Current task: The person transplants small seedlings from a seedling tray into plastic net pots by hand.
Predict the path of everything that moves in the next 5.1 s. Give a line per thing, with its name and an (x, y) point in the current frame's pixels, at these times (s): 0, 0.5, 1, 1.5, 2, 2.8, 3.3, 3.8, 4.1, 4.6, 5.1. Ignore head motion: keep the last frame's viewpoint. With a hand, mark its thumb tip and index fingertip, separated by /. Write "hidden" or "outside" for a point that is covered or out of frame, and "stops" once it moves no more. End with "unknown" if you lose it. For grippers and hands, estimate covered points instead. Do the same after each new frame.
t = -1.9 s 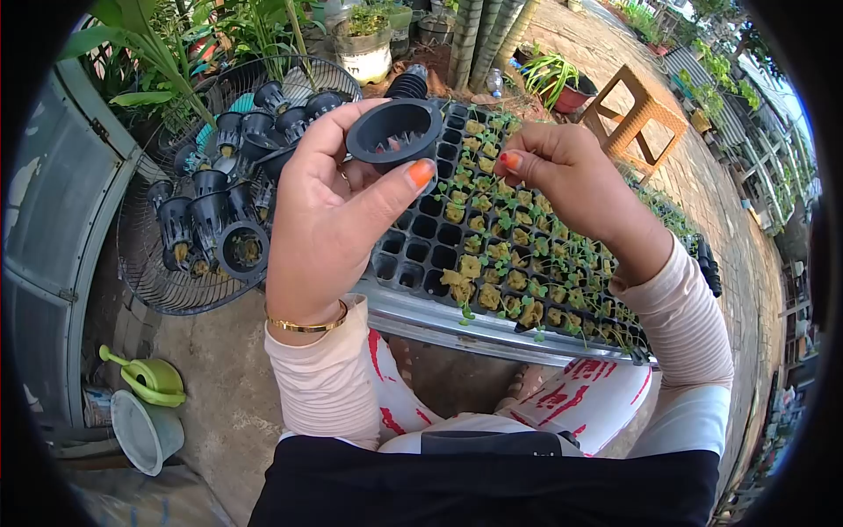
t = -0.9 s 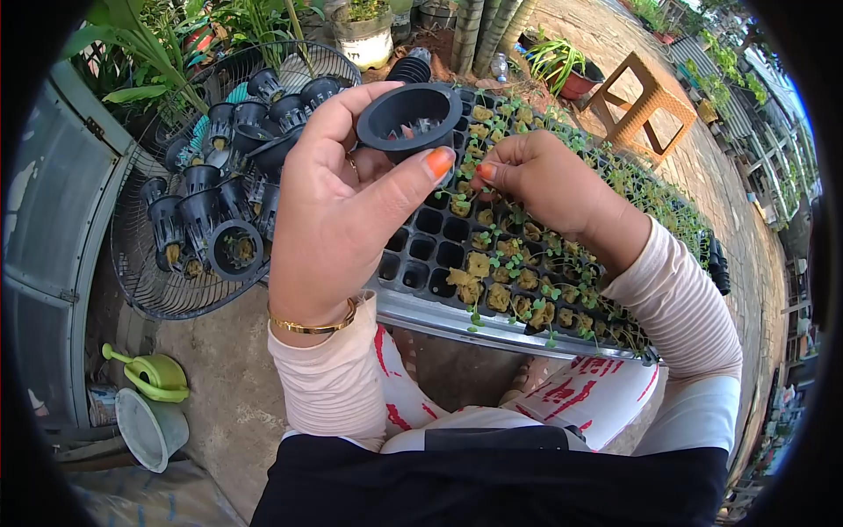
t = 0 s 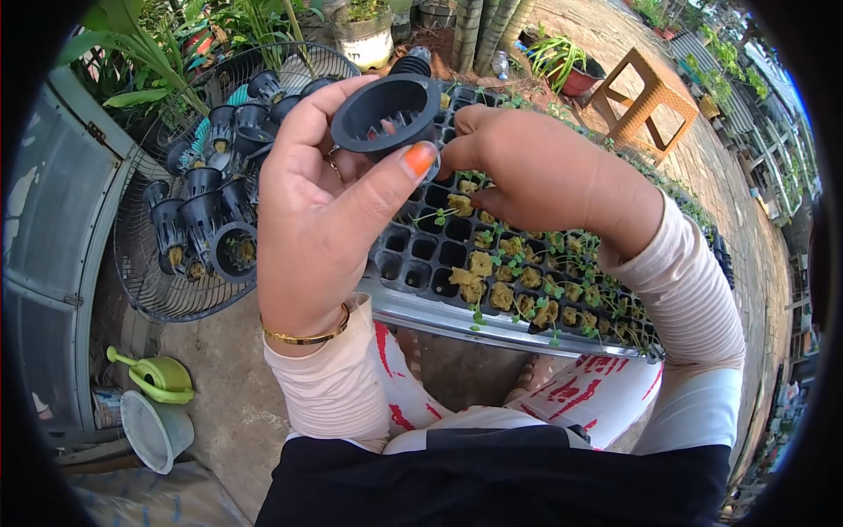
black plastic net pot: (386, 117) (379, 119) (495, 130) (586, 191) (578, 193) (599, 209) (594, 207) (627, 223) (636, 224) (651, 223) (653, 216)
seedling in rockwool cube: (460, 204) (459, 193) (673, 220) (723, 307) (703, 295) (711, 294) (699, 291) (699, 284) (705, 285) (707, 267) (709, 259)
left hand: (428, 153)/(388, 84) (418, 152)/(378, 85) (459, 128)/(487, 100) (556, 184)/(587, 163) (552, 180)/(583, 169) (581, 197)/(602, 181) (579, 204)/(592, 175) (618, 232)/(623, 193) (624, 231)/(636, 196) (650, 237)/(642, 197) (653, 226)/(645, 193)
right hand: (480, 196)/(454, 171) (481, 188)/(467, 172) (661, 226)/(650, 200) (689, 309)/(694, 272) (669, 308)/(671, 270) (676, 302)/(681, 268) (655, 295)/(678, 275) (652, 282)/(676, 264) (660, 282)/(681, 270) (669, 259)/(678, 246) (673, 248)/(682, 237)

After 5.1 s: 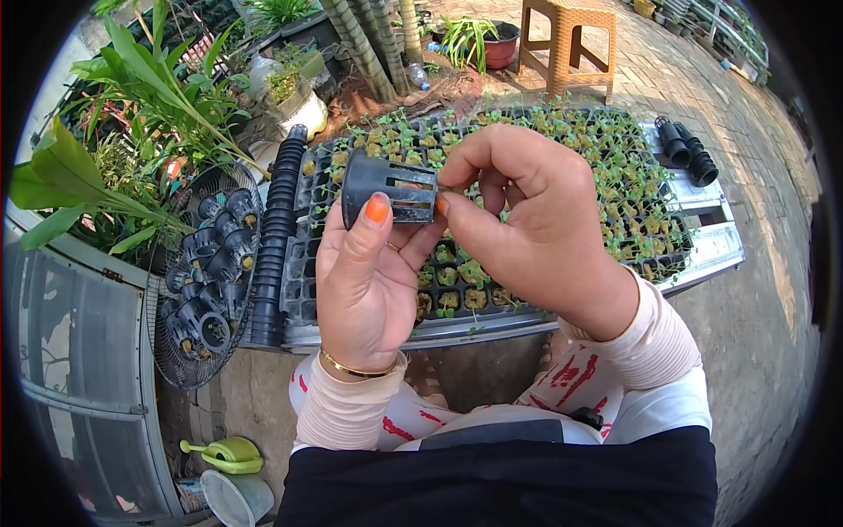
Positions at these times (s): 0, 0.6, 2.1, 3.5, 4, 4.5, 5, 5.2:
black plastic net pot: (389, 191) (389, 183) (398, 183) (456, 194) (489, 205) (579, 160) (576, 170) (572, 168)
seedling in rockwool cube: (439, 196) (444, 197) (448, 198) (515, 217) (494, 207) (567, 189) (565, 195) (560, 194)
left hand: (368, 207)/(380, 174) (355, 193)/(392, 170) (367, 190)/(402, 171) (469, 225)/(424, 132) (525, 237)/(424, 118) (500, 213)/(465, 148) (543, 230)/(529, 197) (543, 228)/(532, 198)
right hand: (460, 198)/(452, 181) (473, 209)/(462, 182) (477, 213)/(475, 188) (532, 234)/(540, 207) (547, 270)/(553, 156) (629, 161)/(589, 116) (638, 170)/(592, 137) (633, 169)/(590, 137)

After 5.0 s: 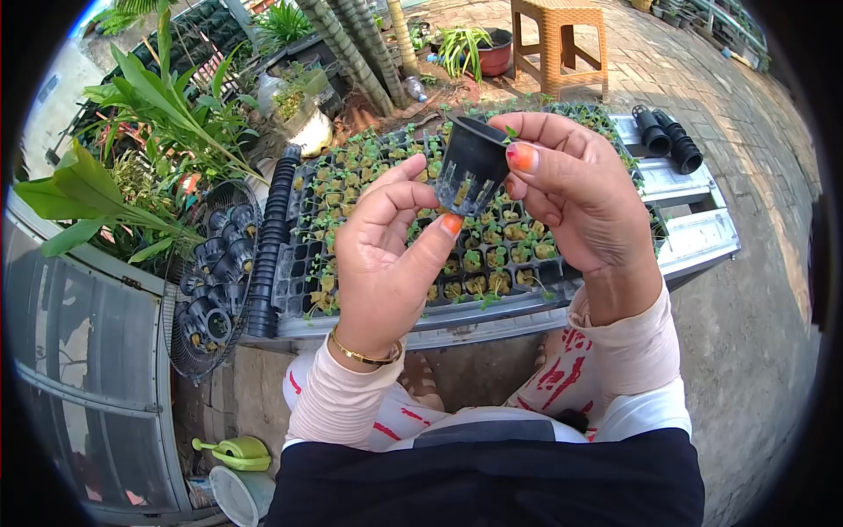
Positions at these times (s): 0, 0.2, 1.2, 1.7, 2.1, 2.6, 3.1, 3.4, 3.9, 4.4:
black plastic net pot: (472, 165) (471, 164) (476, 163) (426, 178) (247, 229) (174, 253) (200, 265) (195, 269) hidden hidden
seedling in rockwool cube: (462, 190) (460, 189) (466, 185) (410, 181) (250, 244) (185, 266) hidden hidden hidden hidden
left hand: (451, 224)/(439, 196) (452, 222)/(444, 196) (456, 218)/(443, 200) (410, 224)/(362, 166) (277, 252)/(233, 216) (147, 261)/(159, 250) (151, 249)/(181, 258) (150, 251)/(177, 264) (198, 172)/(241, 159) (575, 75)/(557, 94)
right hand: (510, 153)/(493, 131) (509, 153)/(497, 132) (524, 139)/(502, 136) (439, 245)/(452, 127) (252, 282)/(239, 188) (158, 243)/(169, 238) (187, 262)/(199, 250) (180, 269)/(195, 250) (293, 132)/(314, 110) (693, 142)/(706, 139)

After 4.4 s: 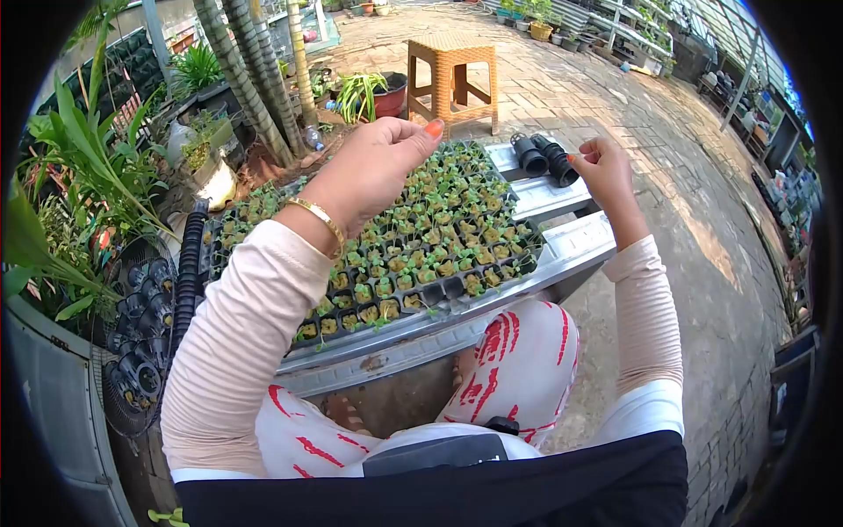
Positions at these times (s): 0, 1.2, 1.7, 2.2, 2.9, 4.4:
black plastic net pot: (565, 171) (581, 170) (234, 208) (158, 281) (167, 285) (158, 287)
left hand: (442, 126)/(431, 141) (463, 160)/(453, 147) (271, 232)/(253, 159) (156, 291)/(150, 257) (169, 292)/(152, 264) (155, 293)/(143, 266)
right hand: (570, 158)/(584, 154) (581, 180)/(591, 157) (185, 207)/(224, 193) (169, 227)/(196, 239) (216, 263)/(226, 259) (167, 231)/(174, 231)

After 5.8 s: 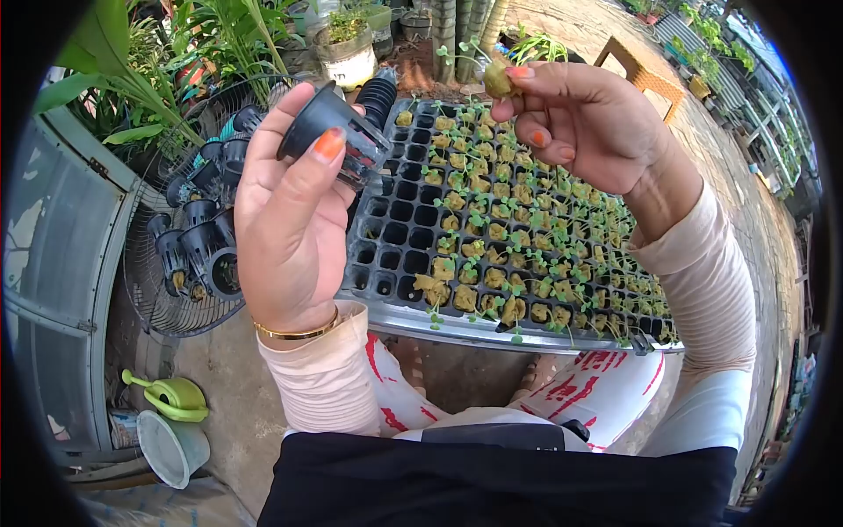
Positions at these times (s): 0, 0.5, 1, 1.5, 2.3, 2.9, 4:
black plastic net pot: (335, 136) (444, 170) (225, 167) (240, 156) (248, 152) (254, 149) (312, 139)
seedling in rockwool cube: (498, 79) (588, 120) (444, 62) (436, 92) (438, 109) hidden hidden
left hand: (314, 136)/(313, 92) (420, 174)/(436, 112) (176, 197)/(211, 123) (188, 186)/(225, 117) (197, 179)/(236, 111) (199, 173)/(236, 109) (280, 136)/(282, 98)
right hand: (518, 73)/(494, 87) (614, 120)/(583, 128) (453, 64)/(449, 53) (448, 98)/(438, 89) (445, 111)/(440, 102) (412, 123)/(411, 110) (433, 115)/(434, 108)

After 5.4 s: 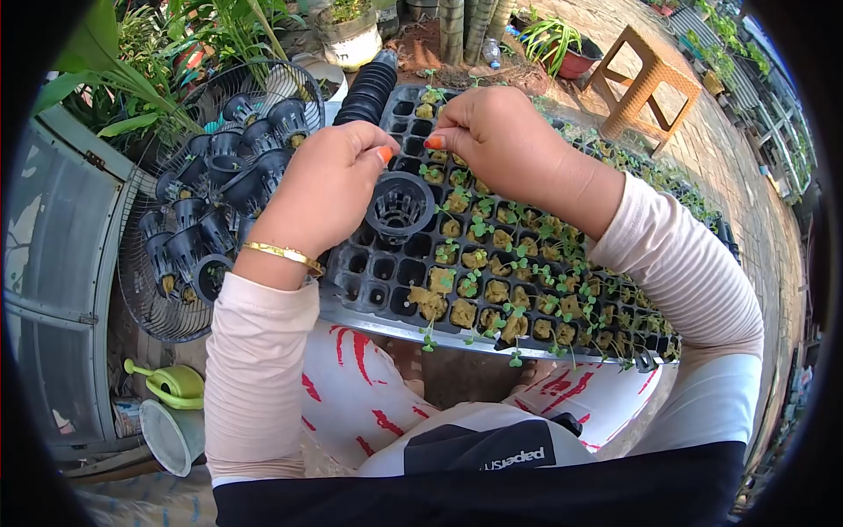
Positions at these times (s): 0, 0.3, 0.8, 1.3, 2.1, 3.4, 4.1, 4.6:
black plastic net pot: (399, 207) (395, 186) (393, 216) (393, 216) (393, 216) (393, 216) (420, 238) (450, 162)
long-stemmed seedling in rockwool cube: (433, 174) (433, 174) (433, 174) (433, 174) (434, 167) (670, 170) (696, 232) (692, 285)
left hand: (384, 145)/(386, 146) (396, 151)/(395, 154) (404, 177)/(392, 181) (416, 190)/(419, 156) (422, 185)/(431, 156) (640, 83)/(609, 100) (412, 286)/(480, 230) (460, 168)/(497, 141)
right hand: (432, 138)/(450, 133) (437, 146)/(447, 148) (440, 137)/(451, 145) (434, 135)/(451, 143) (441, 119)/(465, 137) (675, 189)/(660, 136) (704, 250)/(687, 213) (683, 303)/(707, 270)

